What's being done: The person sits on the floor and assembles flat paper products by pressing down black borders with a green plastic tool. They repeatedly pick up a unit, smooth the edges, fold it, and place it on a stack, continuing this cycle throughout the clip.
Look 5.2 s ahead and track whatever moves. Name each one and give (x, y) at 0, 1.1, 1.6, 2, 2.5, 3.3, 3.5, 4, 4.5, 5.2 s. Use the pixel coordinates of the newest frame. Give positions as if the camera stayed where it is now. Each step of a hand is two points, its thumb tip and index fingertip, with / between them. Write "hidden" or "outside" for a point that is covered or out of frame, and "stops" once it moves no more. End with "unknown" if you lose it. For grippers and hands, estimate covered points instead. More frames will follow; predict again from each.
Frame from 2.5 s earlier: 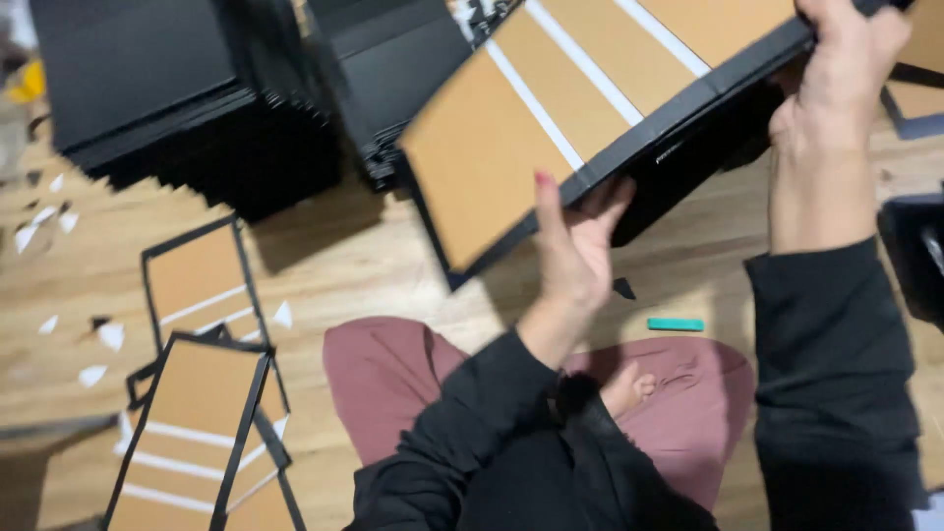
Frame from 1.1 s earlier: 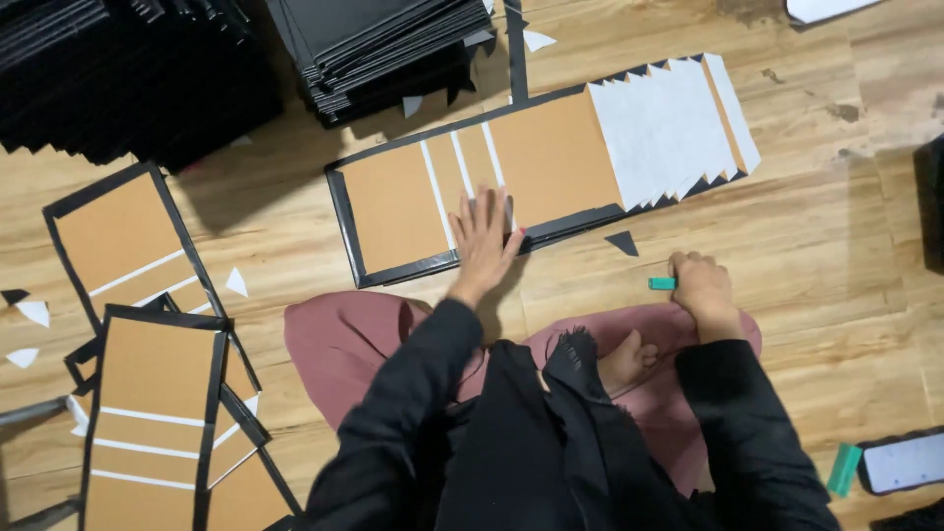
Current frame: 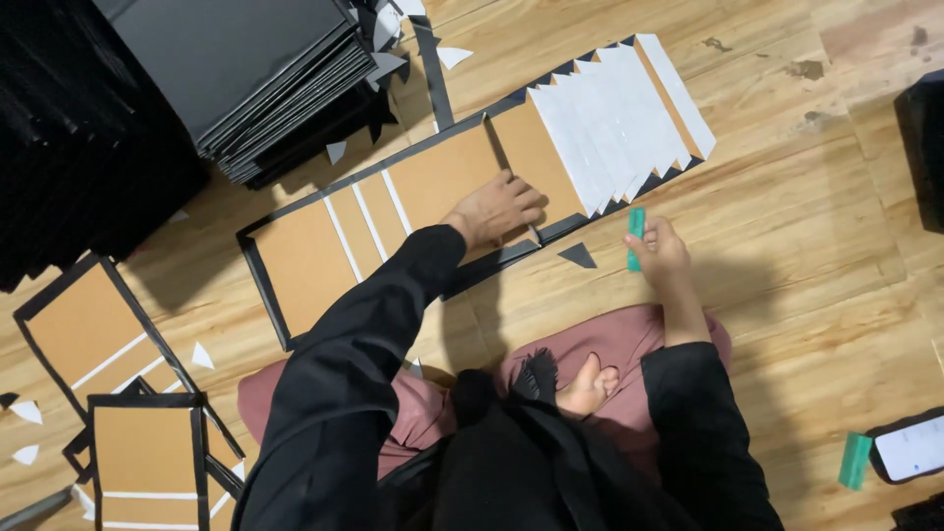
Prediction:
green plastic tool: (636, 239) (485, 138) (513, 260) (471, 119) (628, 223) (623, 228) (616, 225) (616, 228) (592, 209) (521, 184)
black-edged tan panel with white stripes: (386, 230) (374, 235) (377, 235) (374, 239) (342, 257) (289, 286) stops
black-edged tan panel with white stripes: hidden hidden hidden hidden (493, 180) (453, 189) (455, 190) (455, 188) (434, 201) (423, 197)
left hand: (497, 245)/(534, 216) (482, 229)/(481, 219) (474, 218)/(476, 214) (461, 213)/(475, 177) (460, 232)/(475, 199) (545, 206)/(586, 180) (540, 218)/(574, 192) (538, 213)/(566, 190) (516, 225)/(532, 203) (506, 216)/(503, 211)
right hand: (628, 240)/(645, 231) (495, 157)/(494, 139) (523, 271)/(525, 258) (482, 139)/(481, 121) (613, 237)/(629, 225) (623, 223)/(633, 214) (621, 221)/(627, 212) (622, 223)/(627, 211) (582, 219)/(611, 197) (532, 200)/(531, 189)

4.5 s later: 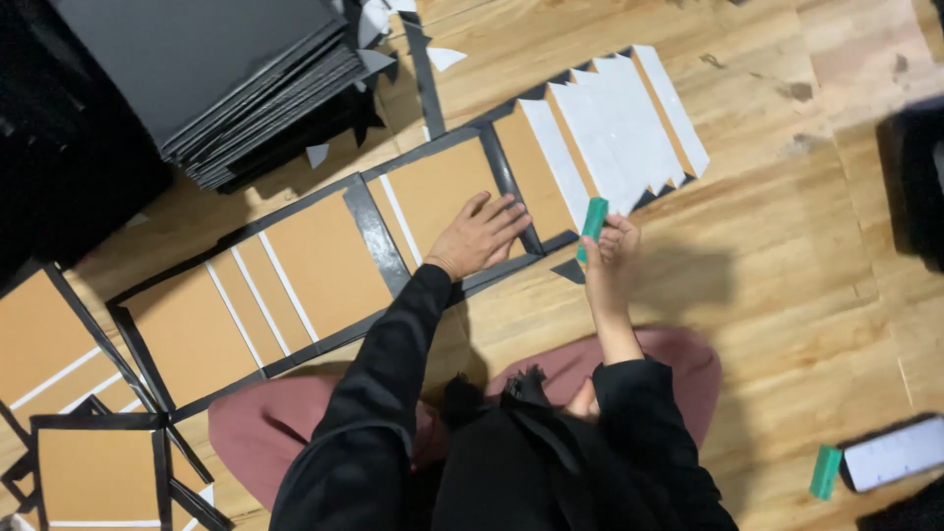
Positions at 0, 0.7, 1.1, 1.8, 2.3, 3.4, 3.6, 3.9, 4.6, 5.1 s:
green plastic tool: (592, 227) (529, 199) (546, 279) (503, 135) (544, 261) (553, 196) (563, 208) (527, 218) (595, 213) (562, 230)
black-edged tan panel with white stripes: (261, 299) (261, 299) (261, 299) (261, 299) (261, 299) (371, 254) (388, 248) (368, 246) (281, 280) (270, 278)
black-edged tan panel with white stripes: (428, 214) (415, 209) (423, 217) (429, 215) (430, 247) hidden hidden hidden hidden hidden
black-edged tan panel with white stripes: hidden hidden hidden hidden hidden hidden hidden hidden (466, 213) (461, 191)
left hand: (513, 241)/(530, 219) (504, 232)/(500, 226) (507, 230)/(503, 224) (502, 236)/(500, 227) (351, 272)/(338, 260) (261, 310)/(225, 317) (261, 308)/(228, 320) (256, 305)/(223, 324) (451, 297)/(447, 258) (543, 215)/(566, 194)
right hand: (581, 237)/(612, 215) (529, 214)/(528, 203) (547, 286)/(548, 279) (510, 158)/(506, 137) (524, 289)/(534, 259) (517, 239)/(539, 213) (532, 235)/(552, 217) (494, 248)/(520, 232) (565, 229)/(588, 217) (540, 244)/(557, 219)

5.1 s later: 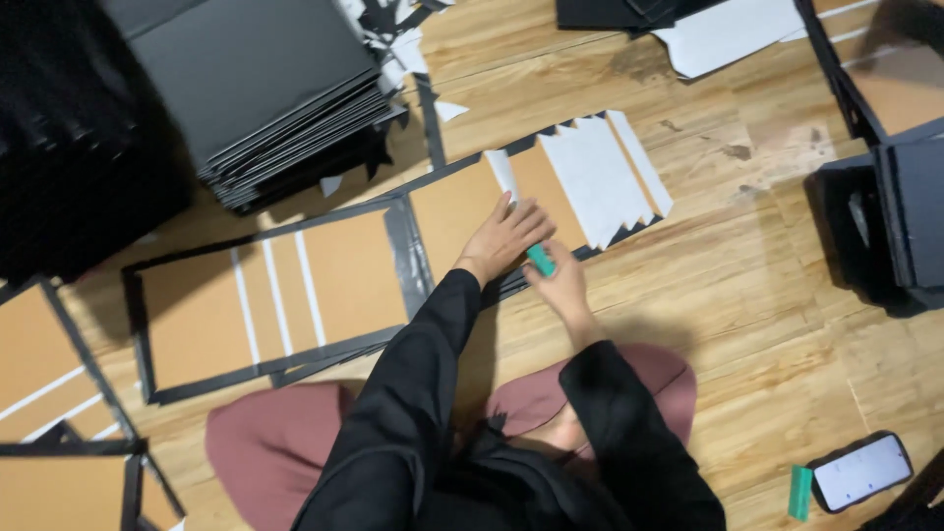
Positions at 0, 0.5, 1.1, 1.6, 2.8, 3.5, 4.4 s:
green plastic tool: (541, 261) (545, 255) (551, 239) (483, 177) (552, 309) stops
black-edged tan panel with white stripes: (276, 298) (276, 298) (276, 298) (276, 298) (252, 303) (362, 264) (272, 313)
black-edged tan panel with white stripes: (454, 218) (446, 221) (434, 219) (433, 220) (434, 233) hidden hidden
left hand: (526, 242)/(547, 223) (505, 273)/(523, 237) (493, 261)/(502, 239) (489, 261)/(490, 245) (167, 357)/(119, 364) (246, 326)/(225, 328) (459, 310)/(456, 272)
right hand: (524, 267)/(539, 247) (556, 261)/(545, 241) (542, 246)/(548, 221) (485, 186)/(480, 173) (434, 302)/(436, 292) (506, 238)/(514, 222) (541, 335)/(558, 308)

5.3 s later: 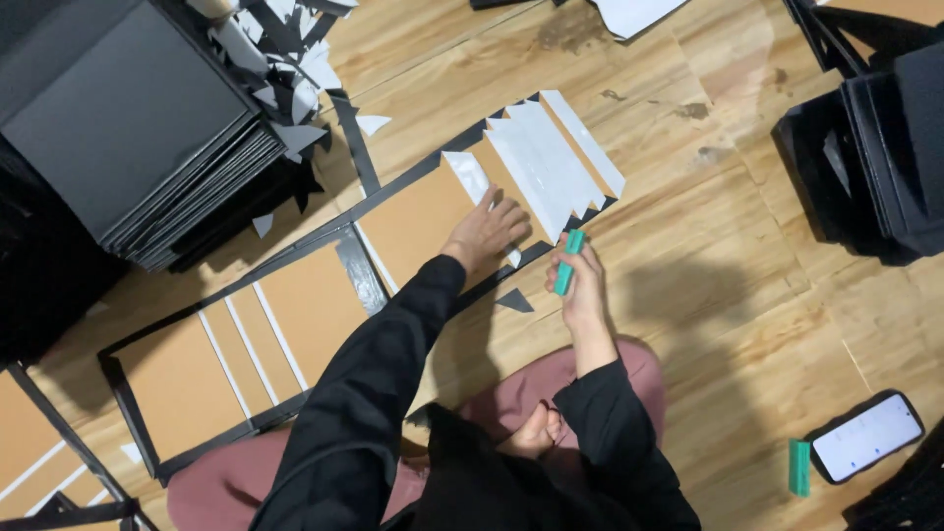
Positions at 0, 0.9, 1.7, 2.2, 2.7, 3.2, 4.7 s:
green plastic tool: (568, 261) (577, 255) (441, 202) (476, 299) (587, 273) (583, 293) (583, 293)
black-edged tan panel with white stripes: (248, 350) (248, 350) (248, 350) (248, 350) (248, 350) (248, 350) (219, 379)
black-edged tan panel with white stripes: (417, 229) (384, 260) (379, 254) (384, 264) (376, 262) (406, 263) (406, 263)
left hand: (497, 252)/(520, 231) (454, 280)/(469, 257) (447, 274)/(443, 270) (447, 269)/(452, 254) (438, 281)/(446, 258) (359, 309)/(347, 282) (139, 444)/(107, 466)
right hand: (560, 255)/(564, 239) (572, 258)/(580, 246) (441, 213)/(433, 201) (477, 316)/(474, 306) (570, 312)/(575, 306) (525, 289)/(519, 280) (345, 338)/(375, 316)

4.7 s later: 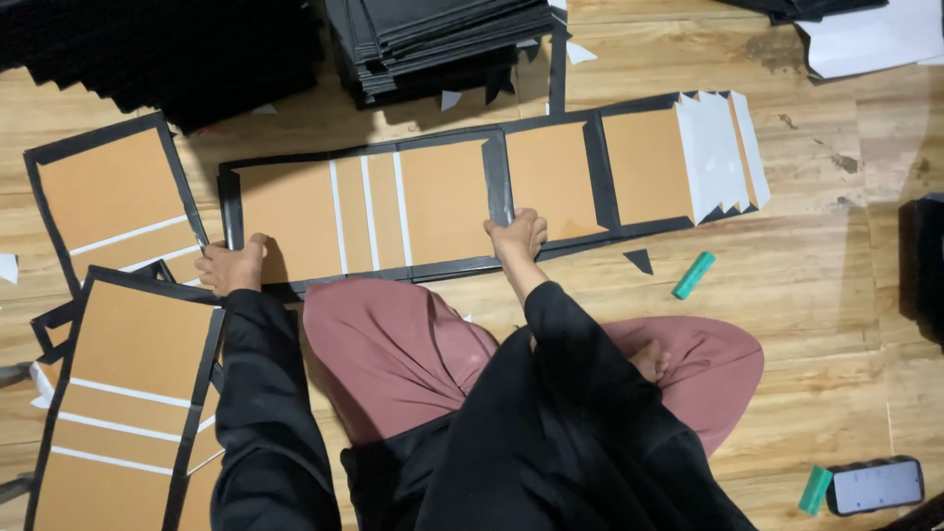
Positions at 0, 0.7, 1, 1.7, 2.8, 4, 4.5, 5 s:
green plastic tool: (693, 274) (693, 274) (693, 274) (693, 274) (693, 274) (693, 274) (679, 207) (604, 102)
black-edged tan panel with white stripes: (367, 211) (476, 197) (471, 198) (457, 174) (358, 195) stops
black-edged tan panel with white stripes: hidden hidden hidden hidden (567, 173) (530, 167) stops
left hand: (264, 241)/(223, 250) (361, 211)/(333, 215) (353, 203)/(324, 211) (300, 225)/(284, 203) (413, 197)/(382, 158) (620, 205)/(644, 190) (609, 201)/(633, 181) (611, 191)/(615, 182)
right hand: (488, 223)/(519, 215) (600, 183)/(613, 185) (590, 181)/(618, 186) (620, 227)/(636, 205) (686, 225)/(695, 222) (656, 219)/(678, 206) (672, 219)/(688, 195) (604, 120)/(605, 95)

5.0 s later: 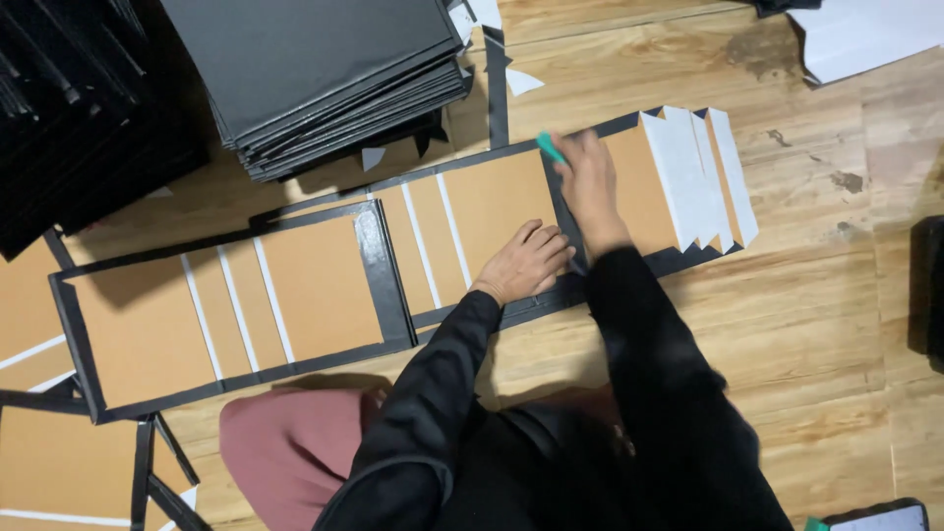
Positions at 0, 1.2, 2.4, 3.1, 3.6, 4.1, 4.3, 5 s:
green plastic tool: (552, 149) (612, 357) stops
black-edged tan panel with white stripes: (236, 310) (233, 319) (226, 343) (428, 263) (432, 295) (435, 337) (435, 336) (286, 316)
black-edged tan panel with white stripes: (465, 236) (470, 258) (470, 258) hidden hidden hidden hidden hidden
left hand: (561, 268)/(566, 253) (153, 345)/(98, 342) (158, 364)/(89, 363) (289, 276)/(256, 278) (291, 304)/(274, 290) (275, 331)/(240, 312) (260, 338)/(236, 323) (150, 316)/(99, 311)
right hand: (554, 168)/(552, 141) (437, 328)/(439, 313) (380, 310)/(415, 280) (562, 221)/(588, 216) (589, 277)/(609, 268) (613, 288)/(619, 280) (604, 283)/(608, 281) (485, 317)/(489, 296)

